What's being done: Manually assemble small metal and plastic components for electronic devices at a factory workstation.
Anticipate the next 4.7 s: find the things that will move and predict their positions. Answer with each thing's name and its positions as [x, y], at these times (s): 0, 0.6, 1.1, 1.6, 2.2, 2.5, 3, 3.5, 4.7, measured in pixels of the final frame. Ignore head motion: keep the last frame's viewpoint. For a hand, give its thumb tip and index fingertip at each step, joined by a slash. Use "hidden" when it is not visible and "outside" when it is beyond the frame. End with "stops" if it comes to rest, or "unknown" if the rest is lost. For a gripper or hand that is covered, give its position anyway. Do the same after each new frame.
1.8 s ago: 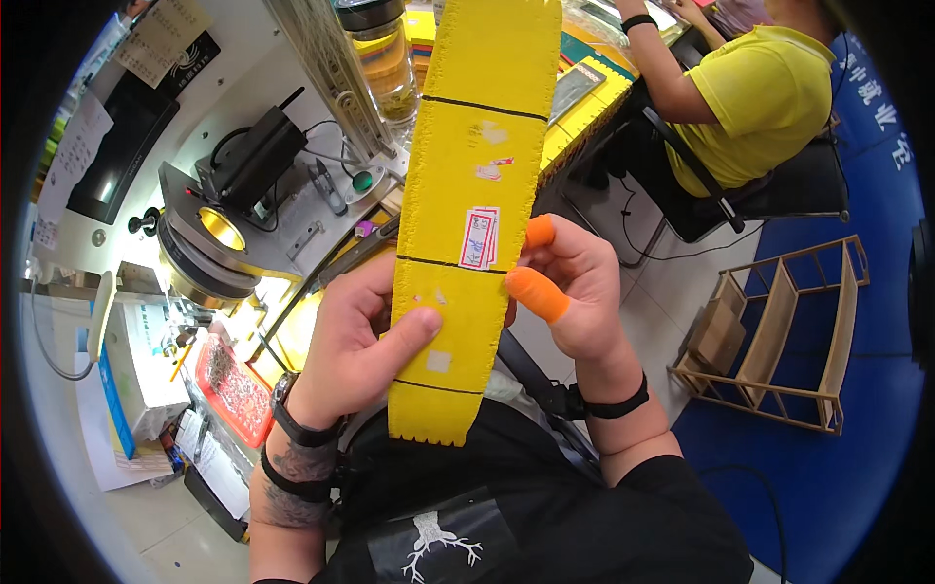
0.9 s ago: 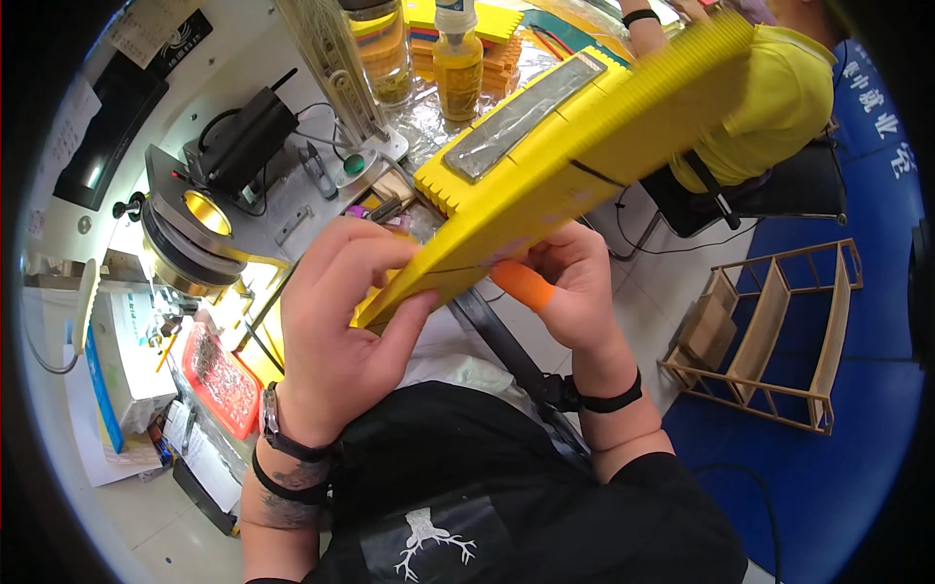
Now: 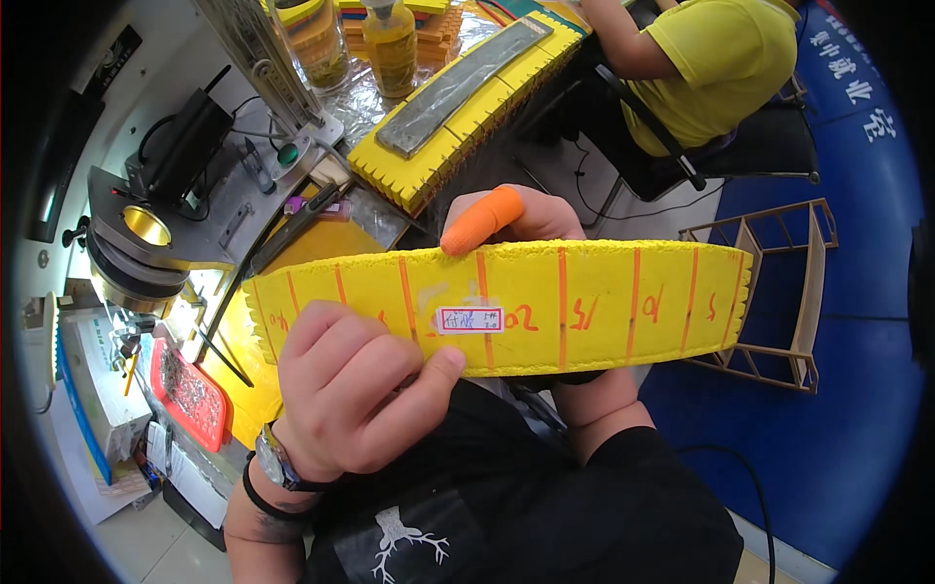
yellow notched foam board: [500, 310] [481, 306] [483, 305] [496, 287] [496, 191] [495, 203] [494, 206] [499, 205] [438, 215]
left hand: [423, 372]/[449, 361] [411, 360]/[431, 351] [413, 360]/[435, 347] [402, 327]/[413, 305] [358, 308]/[364, 290] [361, 313]/[365, 295] [338, 297]/[356, 285] [332, 291]/[347, 279] [281, 292]/[264, 243]
right hand: [518, 262]/[452, 248] [510, 258]/[447, 235] [505, 267]/[446, 239] [494, 254]/[444, 218] [557, 202]/[517, 192] [563, 210]/[519, 199] [569, 242]/[512, 186] [554, 285]/[513, 183] [616, 125]/[612, 99]

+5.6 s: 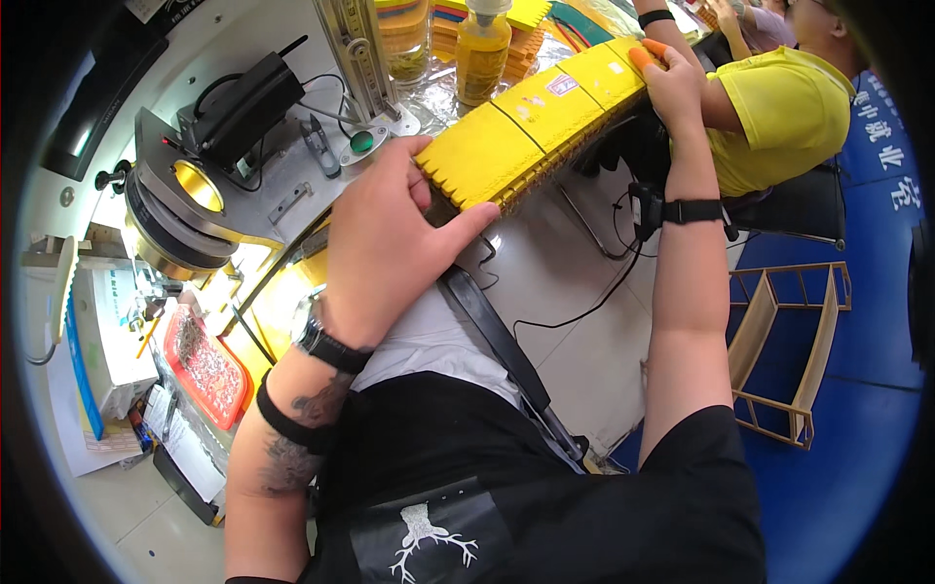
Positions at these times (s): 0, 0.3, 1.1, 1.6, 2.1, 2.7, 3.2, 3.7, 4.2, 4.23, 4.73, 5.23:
sheet of red-bordered labels: hidden hidden [96, 440] [96, 440] hidden [110, 440] [112, 421] [125, 426] [121, 407] [122, 408] [128, 409] [117, 416]
left hand: [473, 220]/[422, 153] [485, 225]/[445, 153] [412, 371]/[378, 291] [93, 446]/[87, 451] unknown
right hand: [632, 51]/[638, 47] [625, 55]/[638, 49] [614, 112]/[609, 81] [389, 396]/[402, 347] [263, 487]/[239, 481] [166, 478]/[121, 473] [167, 450]/[128, 451] [171, 459]/[142, 470] [171, 450]/[154, 471] [171, 449]/[154, 471] [170, 428]/[123, 437] [184, 451]/[158, 461]

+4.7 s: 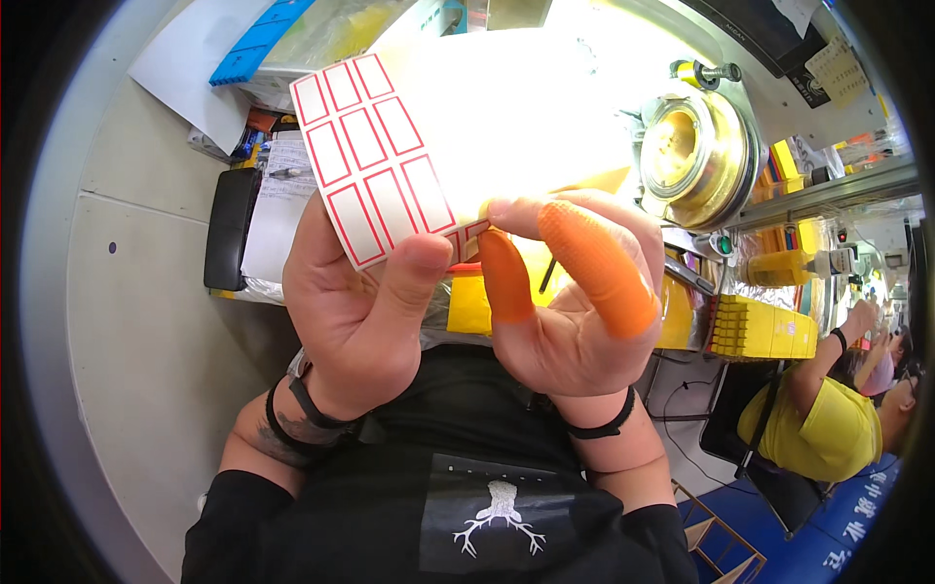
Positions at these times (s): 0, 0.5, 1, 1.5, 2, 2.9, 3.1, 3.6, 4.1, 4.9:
sheet of red-bordered labels: [460, 139] [446, 119] [164, 29] [205, 37] hidden hidden hidden hidden [255, 28] [255, 28]
small red-bordered label sticker: [476, 234] [451, 252] [564, 336] [629, 333] [726, 337] [801, 337] stops
clear and black pen: [291, 172] [291, 172] [291, 172] [291, 172] hidden hidden hidden hidden hidden [329, 161]
left hand: [419, 245]/[403, 170] [396, 254]/[374, 187] [164, 85]/[169, 102] [193, 88]/[188, 108] [145, 137]/[146, 131] [753, 364]/[793, 337] [752, 357]/[794, 330] [752, 357]/[789, 329] [750, 391]/[761, 341] [306, 160]/[304, 150]
right hand: [497, 233]/[540, 187] [477, 269]/[487, 255] [580, 341]/[612, 338] [625, 345]/[653, 334] [713, 386]/[757, 353] [793, 326]/[802, 318] [792, 325]/[802, 318] [796, 332]/[805, 326] [794, 346]/[801, 335] [810, 355]/[814, 349]

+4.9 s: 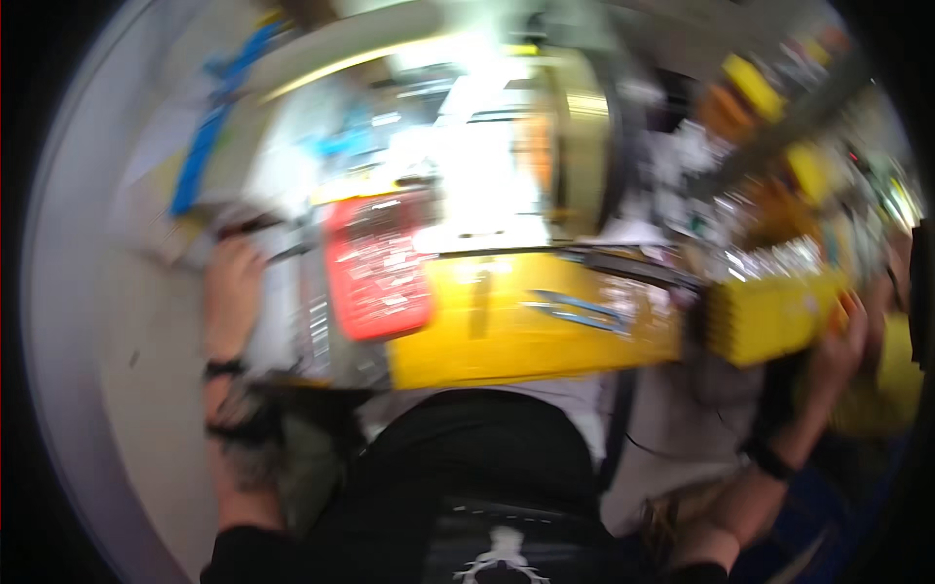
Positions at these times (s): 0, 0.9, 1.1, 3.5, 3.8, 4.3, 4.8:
clear and black pen: [280, 254] [804, 378] [845, 330] [839, 317] stops
left hand: [257, 262]/[253, 253] [700, 433]/[735, 404] [724, 363]/[764, 335] [708, 352]/[755, 332] stops
right hand: [838, 305]/[842, 293] [792, 378]/[797, 358] [836, 312]/[829, 300] [810, 296]/[820, 304] [817, 295]/[825, 304] [809, 297]/[819, 305] [809, 297]/[821, 308]

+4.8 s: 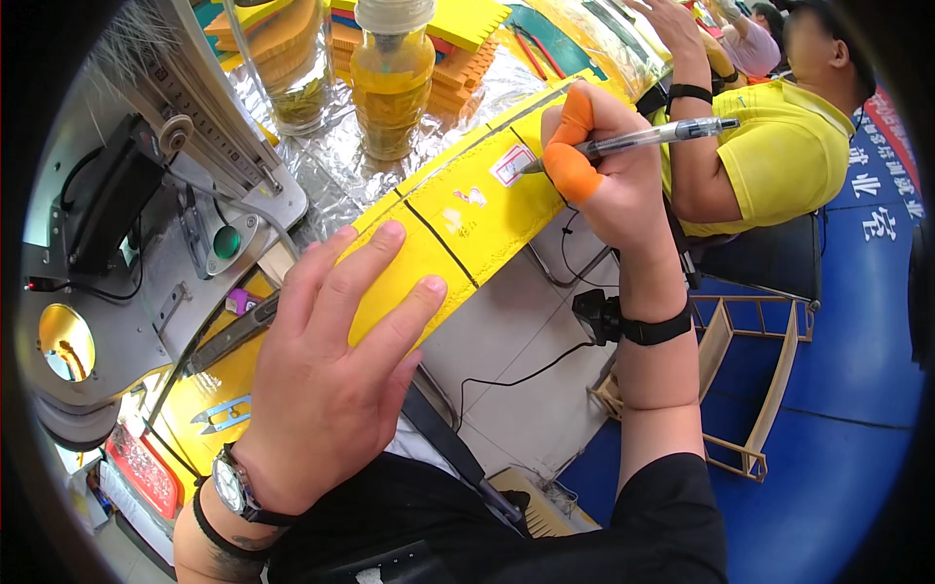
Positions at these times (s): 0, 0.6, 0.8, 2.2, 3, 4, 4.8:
yellow notched foam board: [475, 206] [475, 206] [475, 206] [475, 206] [471, 121] [491, 125] [498, 170]
flat gray metal bar: hidden hidden hidden hidden [518, 173] [606, 145] [695, 132]
small red-bordered label sticker: [513, 165] [513, 165] [513, 165] [513, 165] [473, 116] [503, 109] [526, 156]
clear and black pen: [631, 142] [633, 139] [630, 137] [712, 139] [599, 119] [724, 138] [793, 234]
right hand: [546, 154]/[578, 155] [550, 154]/[581, 153] [547, 157]/[579, 155] [666, 93]/[655, 79] [574, 97]/[617, 87] [685, 97]/[698, 98] [782, 184]/[788, 205]

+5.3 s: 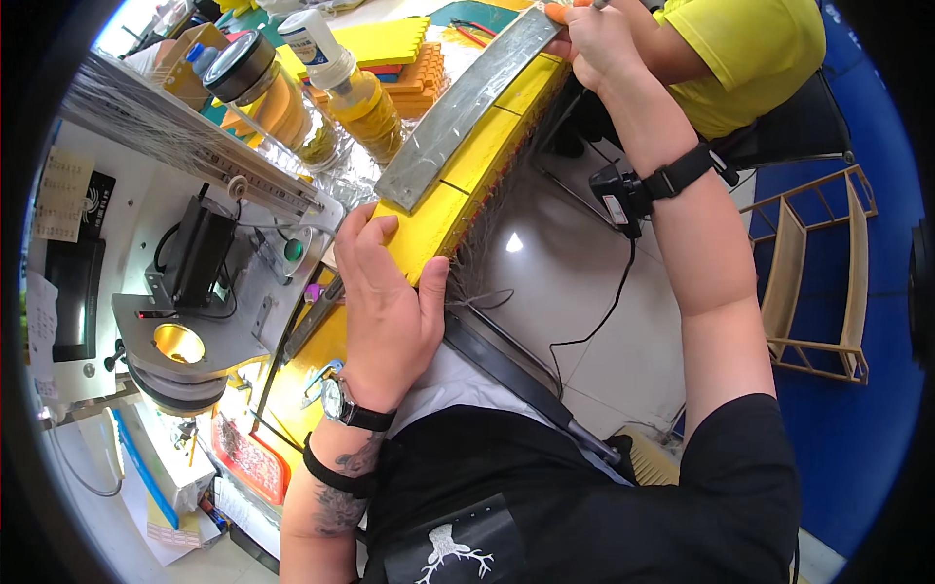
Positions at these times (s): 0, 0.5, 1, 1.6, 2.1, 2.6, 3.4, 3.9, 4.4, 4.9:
flat gray metal bar: [462, 107] [454, 130] stops
clear and black pen: [599, 6] [591, 17] [567, 72] [576, 45] [590, 40] [586, 43] [327, 503] [231, 511] [218, 507] [218, 507]
left hand: [438, 262]/[389, 212] [442, 260]/[377, 195] [438, 262]/[391, 192] [396, 274]/[393, 203] [401, 276]/[392, 203] [402, 271]/[391, 199] [308, 530]/[291, 515] [241, 515]/[248, 519] [251, 467]/[240, 463] [239, 470]/[236, 472]
right hand: [546, 10]/[549, 1] outside [519, 65]/[557, 51] [551, 32]/[578, 29] [562, 32]/[578, 28] [565, 27]/[583, 30] [321, 520]/[321, 478] [292, 509]/[256, 511] [303, 468]/[286, 469] [283, 477]/[265, 471]

